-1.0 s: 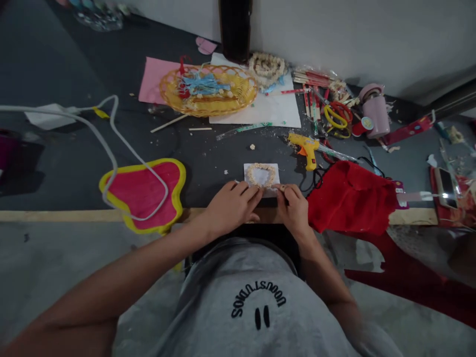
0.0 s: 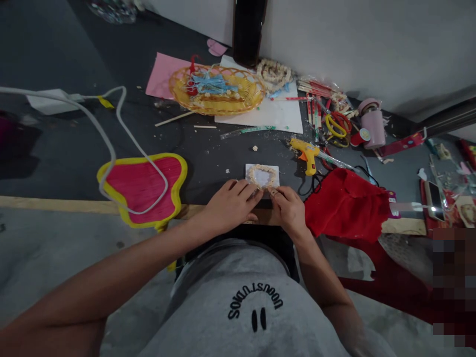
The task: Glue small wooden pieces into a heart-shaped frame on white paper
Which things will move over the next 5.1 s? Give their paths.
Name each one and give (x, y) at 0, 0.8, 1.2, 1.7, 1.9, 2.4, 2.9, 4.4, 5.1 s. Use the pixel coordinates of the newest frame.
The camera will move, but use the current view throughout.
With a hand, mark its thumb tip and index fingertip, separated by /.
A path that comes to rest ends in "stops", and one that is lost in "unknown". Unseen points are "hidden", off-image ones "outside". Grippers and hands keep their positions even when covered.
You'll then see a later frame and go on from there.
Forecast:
right hand: (273, 195)/(267, 190) (276, 205)/(268, 201) (275, 203)/(267, 194) (271, 204)/(266, 193) (271, 204)/(266, 193) (270, 204)/(265, 192) (272, 204)/(266, 195) (269, 201)/(265, 192) (269, 200)/(265, 191)

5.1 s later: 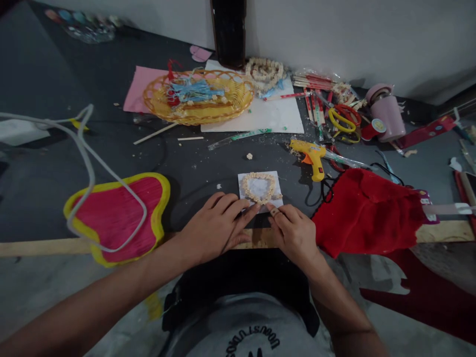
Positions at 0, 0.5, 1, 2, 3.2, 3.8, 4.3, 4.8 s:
small wooden piece: hidden hidden (283, 196) (258, 144) (212, 149) stops
left hand: (247, 235)/(257, 208) (247, 235)/(258, 207) (247, 233)/(257, 208) (227, 246)/(230, 226) (250, 198)/(258, 195) (253, 196)/(258, 195) (258, 200)/(259, 195) (258, 198)/(259, 196)
right hand: (272, 217)/(266, 206) (279, 216)/(271, 206) (282, 202)/(277, 191) (263, 150)/(257, 147) (264, 204)/(263, 206) (266, 204)/(259, 203) (271, 204)/(268, 206) (270, 202)/(269, 206)

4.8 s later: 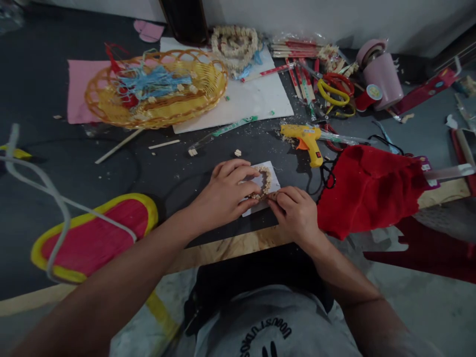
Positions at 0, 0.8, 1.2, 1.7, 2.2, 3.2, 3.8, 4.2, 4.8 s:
left hand: (256, 198)/(257, 194) (256, 196)/(254, 195) (257, 197)/(255, 195) (257, 196)/(255, 195) (257, 196)/(256, 195) (255, 197)/(256, 200) (258, 229)/(263, 209) (258, 228)/(261, 203) (257, 228)/(259, 202)

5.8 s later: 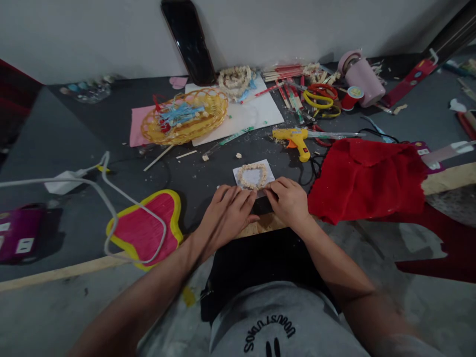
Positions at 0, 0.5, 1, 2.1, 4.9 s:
left hand: (255, 217)/(256, 194) (256, 216)/(257, 194) (256, 215)/(255, 194) (255, 216)/(257, 195) (213, 340)/(213, 313)
right hand: (266, 188)/(265, 190) (267, 188)/(265, 190) (267, 188)/(266, 191) (264, 193)/(262, 194) (289, 195)/(282, 189)

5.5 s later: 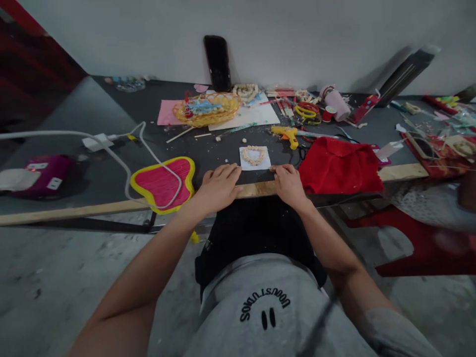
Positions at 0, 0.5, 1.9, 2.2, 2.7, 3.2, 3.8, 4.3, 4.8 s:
left hand: (239, 187)/(241, 170) (244, 174)/(246, 159) (254, 166)/(255, 162) (253, 165)/(254, 164) (252, 165)/(254, 162) (245, 170)/(248, 169) (244, 176)/(249, 171) (246, 176)/(254, 170) (246, 174)/(252, 168)
right hand: (278, 176)/(270, 172) (265, 161)/(259, 160) (267, 162)/(260, 165) (266, 162)/(259, 164) (266, 163)/(259, 165) (260, 163)/(256, 161) (257, 161)/(256, 165) (265, 157)/(264, 161) (265, 157)/(264, 162)

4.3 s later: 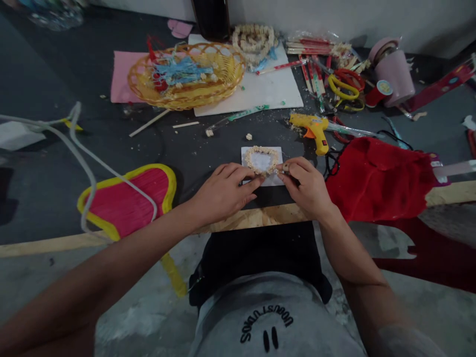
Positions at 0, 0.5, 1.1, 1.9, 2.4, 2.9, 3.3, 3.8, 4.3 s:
left hand: (251, 194)/(262, 184) (252, 193)/(260, 181) (254, 194)/(262, 177) (250, 195)/(260, 181) (252, 194)/(262, 179) (257, 175)/(257, 163) (263, 172)/(263, 167) (259, 176)/(262, 173) (257, 176)/(261, 170)
right hand: (282, 173)/(279, 179) (282, 173)/(279, 179) (282, 174)/(278, 177) (279, 184)/(268, 177) (280, 185)/(271, 181) (284, 183)/(280, 183) (284, 184)/(279, 184) (279, 182)/(274, 180) (275, 181)/(272, 181)

